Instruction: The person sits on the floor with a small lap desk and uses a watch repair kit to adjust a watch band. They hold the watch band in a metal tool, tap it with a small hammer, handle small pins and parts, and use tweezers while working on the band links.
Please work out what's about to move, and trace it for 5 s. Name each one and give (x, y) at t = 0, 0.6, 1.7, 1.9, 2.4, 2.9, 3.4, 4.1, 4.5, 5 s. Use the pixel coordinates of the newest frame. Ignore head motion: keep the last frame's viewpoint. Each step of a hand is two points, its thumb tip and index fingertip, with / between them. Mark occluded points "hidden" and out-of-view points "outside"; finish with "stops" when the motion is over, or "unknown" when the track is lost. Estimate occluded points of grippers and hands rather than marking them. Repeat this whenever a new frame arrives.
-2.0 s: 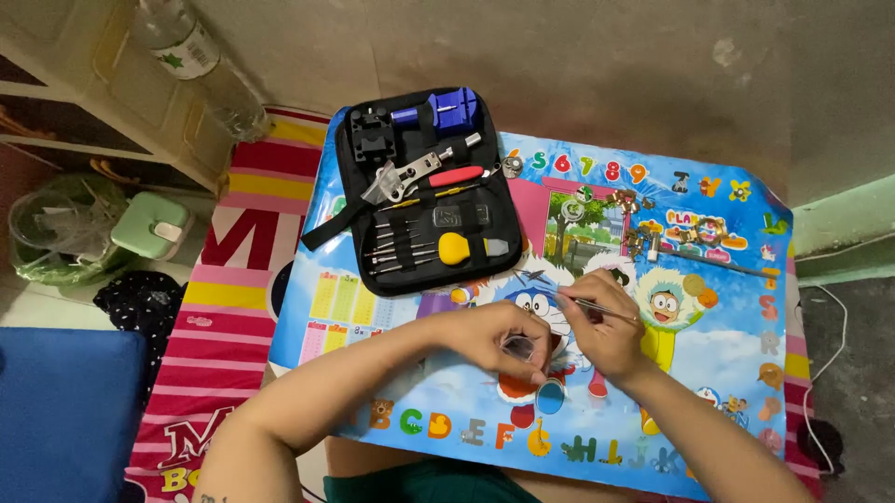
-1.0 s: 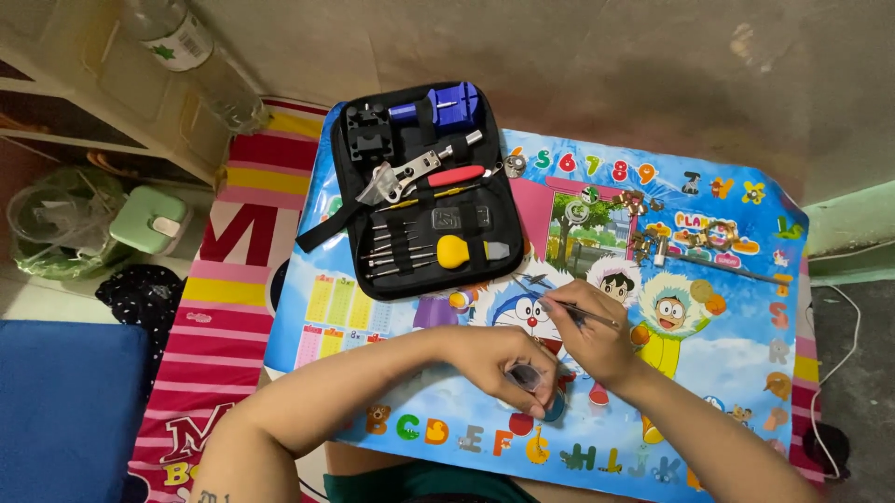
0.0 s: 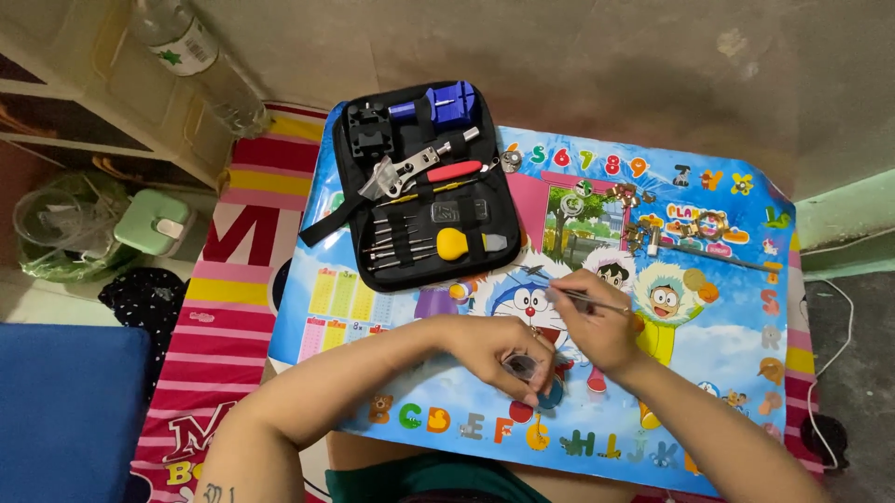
metal tweezers: (585, 299) (622, 338) (594, 297) (591, 295) (601, 305) (565, 327) (574, 321) (615, 318) (595, 358) (607, 281)
small clear round pin container: (520, 365) (516, 351) (519, 356) (519, 355) (519, 356) (504, 397) (507, 397) (513, 377) stops
left hand: (530, 404)/(526, 393) (534, 390)/(519, 383) (532, 393)/(524, 385) (532, 394)/(526, 385) (527, 396)/(523, 388) (498, 422)/(510, 430) (500, 429)/(516, 429) (511, 416)/(513, 408) (514, 405)/(518, 396) (526, 412)/(529, 405)
right hand: (552, 290)/(549, 288) (584, 328)/(584, 334) (570, 282)/(566, 290) (567, 282)/(565, 289) (570, 291)/(566, 295) (538, 326)/(536, 323) (548, 327)/(544, 319) (584, 324)/(584, 324) (561, 367)/(560, 362) (577, 281)/(575, 281)

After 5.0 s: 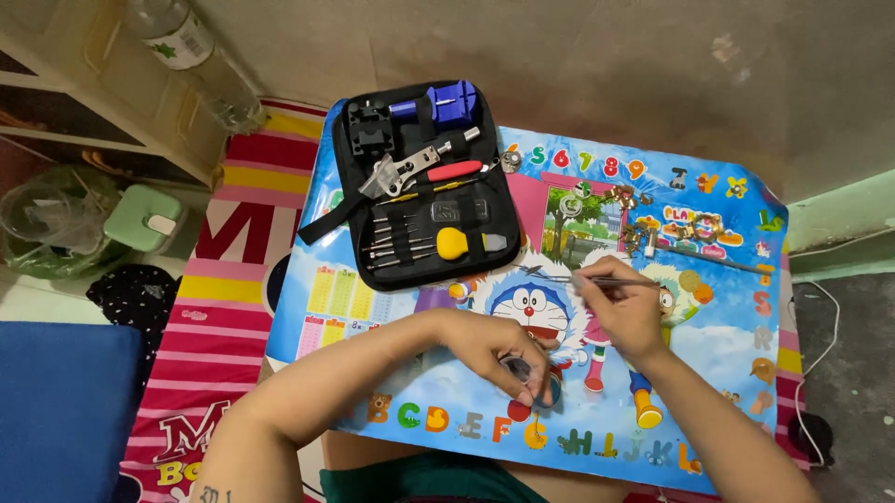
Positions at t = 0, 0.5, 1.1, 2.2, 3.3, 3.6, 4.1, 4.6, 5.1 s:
metal tweezers: (607, 281) (606, 288) (599, 288) (605, 285) (619, 364) (621, 331) (583, 311) (606, 315) (619, 329)
left hand: (528, 410)/(531, 403) (527, 405)/(526, 401) (525, 407)/(524, 400) (525, 403)/(524, 397) (524, 391)/(525, 386) (525, 402)/(524, 396) (529, 410)/(528, 401) (527, 404)/(526, 396) (526, 402)/(526, 396)
right hand: (577, 281)/(575, 281) (573, 281)/(572, 279) (569, 280)/(566, 280) (575, 278)/(574, 280) (581, 370)/(580, 367) (580, 323)/(580, 329) (551, 304)/(549, 304) (571, 312)/(567, 319) (584, 318)/(582, 328)

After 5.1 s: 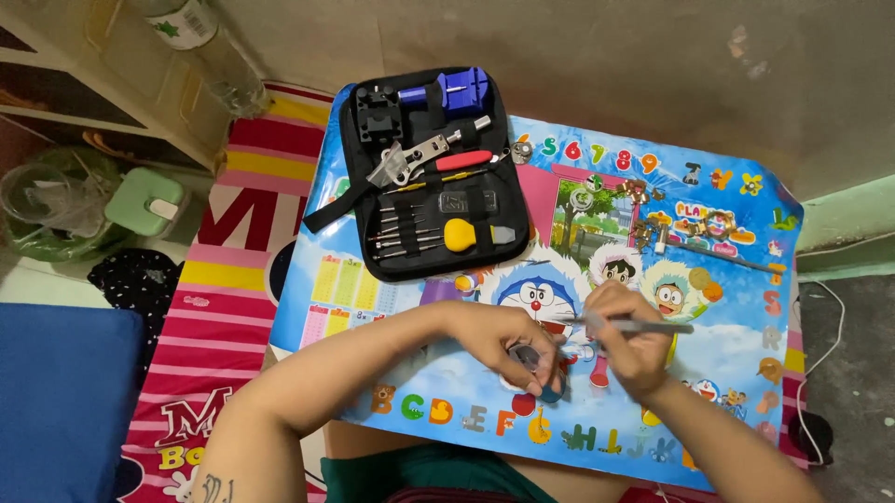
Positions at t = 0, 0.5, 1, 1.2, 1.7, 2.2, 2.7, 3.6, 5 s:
metal tweezers: (629, 326) (604, 302) (607, 301) (602, 304) (620, 362) (611, 319) (587, 330) (627, 361) (574, 337)
small clear round pin container: (524, 356) (524, 359) (524, 358) (524, 359) (524, 357) (521, 378) (511, 395) (520, 356) (541, 357)
left hand: (532, 397)/(532, 392) (532, 400)/(533, 392) (532, 402)/(531, 394) (533, 401)/(532, 393) (526, 389)/(530, 386) (520, 404)/(524, 398) (506, 423)/(516, 421) (532, 399)/(526, 394) (557, 386)/(538, 397)
right hand: (593, 314)/(590, 324) (568, 293)/(568, 298) (575, 288)/(571, 295) (568, 290)/(569, 297) (580, 368)/(586, 371) (576, 324)/(581, 320) (560, 335)/(564, 334) (581, 353)/(587, 355) (557, 356)/(556, 337)

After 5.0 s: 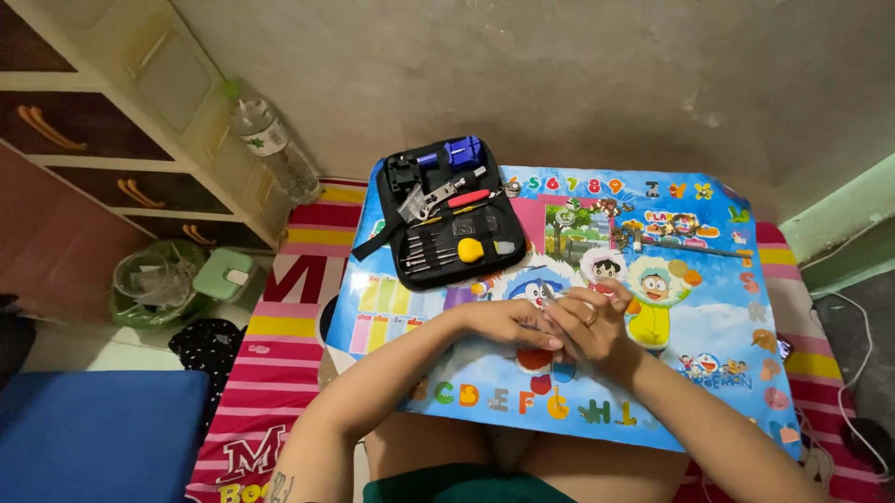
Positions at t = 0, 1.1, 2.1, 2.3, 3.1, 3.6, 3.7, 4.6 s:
metal tweezers: (557, 300) (572, 276) (606, 249) (586, 247) (566, 258) (567, 258) (566, 258) (565, 304)
small clear round pin container: (536, 324) (525, 342) (522, 337) (525, 337) (512, 337) (512, 339) (513, 339) (514, 322)
left hand: (551, 345)/(539, 359) (536, 371)/(544, 370) (537, 368)/(543, 368) (535, 370)/(541, 370) (520, 368)/(532, 365) (522, 370)/(532, 368) (522, 370)/(533, 368) (525, 352)/(525, 352)
right hand: (548, 320)/(542, 301) (576, 269)/(569, 257) (594, 249)/(595, 238) (566, 252)/(563, 247) (558, 267)/(554, 261) (562, 267)/(558, 261) (561, 266)/(557, 260) (531, 310)/(535, 321)

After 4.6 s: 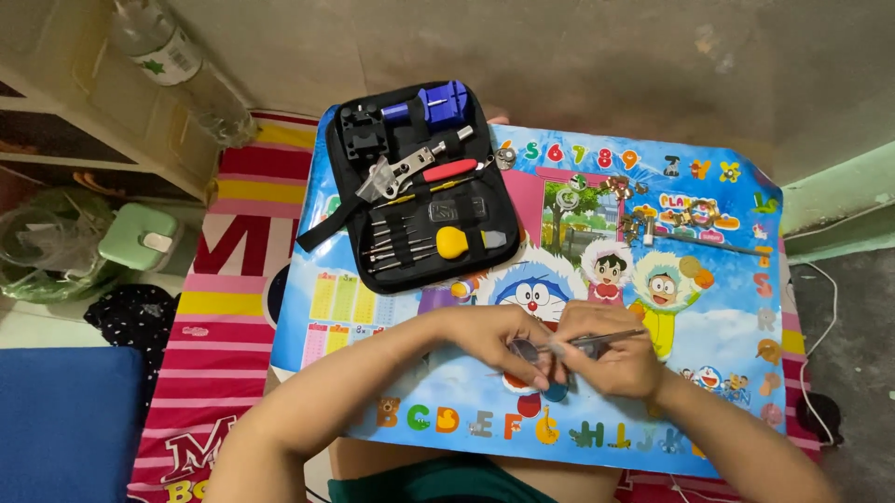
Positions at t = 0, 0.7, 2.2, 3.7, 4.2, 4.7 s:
metal tweezers: (594, 340) (581, 256) (605, 331) (586, 258) (583, 258) (573, 248)
right hand: (551, 342)/(554, 357) (556, 262)/(558, 259) (567, 347)/(566, 345) (560, 268)/(551, 262) (556, 266)/(546, 260) (551, 259)/(544, 251)

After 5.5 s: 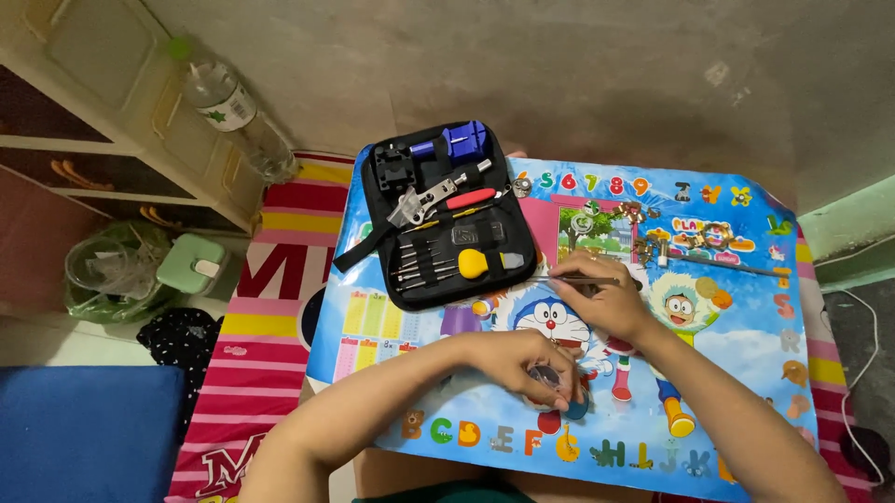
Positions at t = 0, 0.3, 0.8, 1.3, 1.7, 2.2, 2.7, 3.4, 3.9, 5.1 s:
metal tweezers: (576, 279) (565, 293) (575, 287) (569, 291) (603, 288) (600, 342) (691, 236) (653, 260) (591, 247) (587, 259)
small clear round pin container: (544, 374) (543, 374) (543, 372) (543, 372) (543, 367) (544, 360) (552, 346) (545, 339) (545, 345) (513, 351)
left hand: (560, 413)/(560, 407) (559, 413)/(557, 407) (560, 410)/(558, 406) (559, 410)/(559, 406) (558, 404)/(559, 403) (560, 395)/(556, 392) (576, 383)/(583, 367) (569, 368)/(594, 353) (568, 380)/(576, 368) (536, 340)/(540, 321)
right hand: (554, 281)/(547, 275) (548, 294)/(542, 292) (549, 287)/(546, 287) (551, 293)/(544, 291) (572, 290)/(569, 289) (576, 347)/(571, 359) (646, 232)/(649, 231) (643, 262)/(622, 252) (600, 256)/(584, 259) (569, 339)/(568, 322)

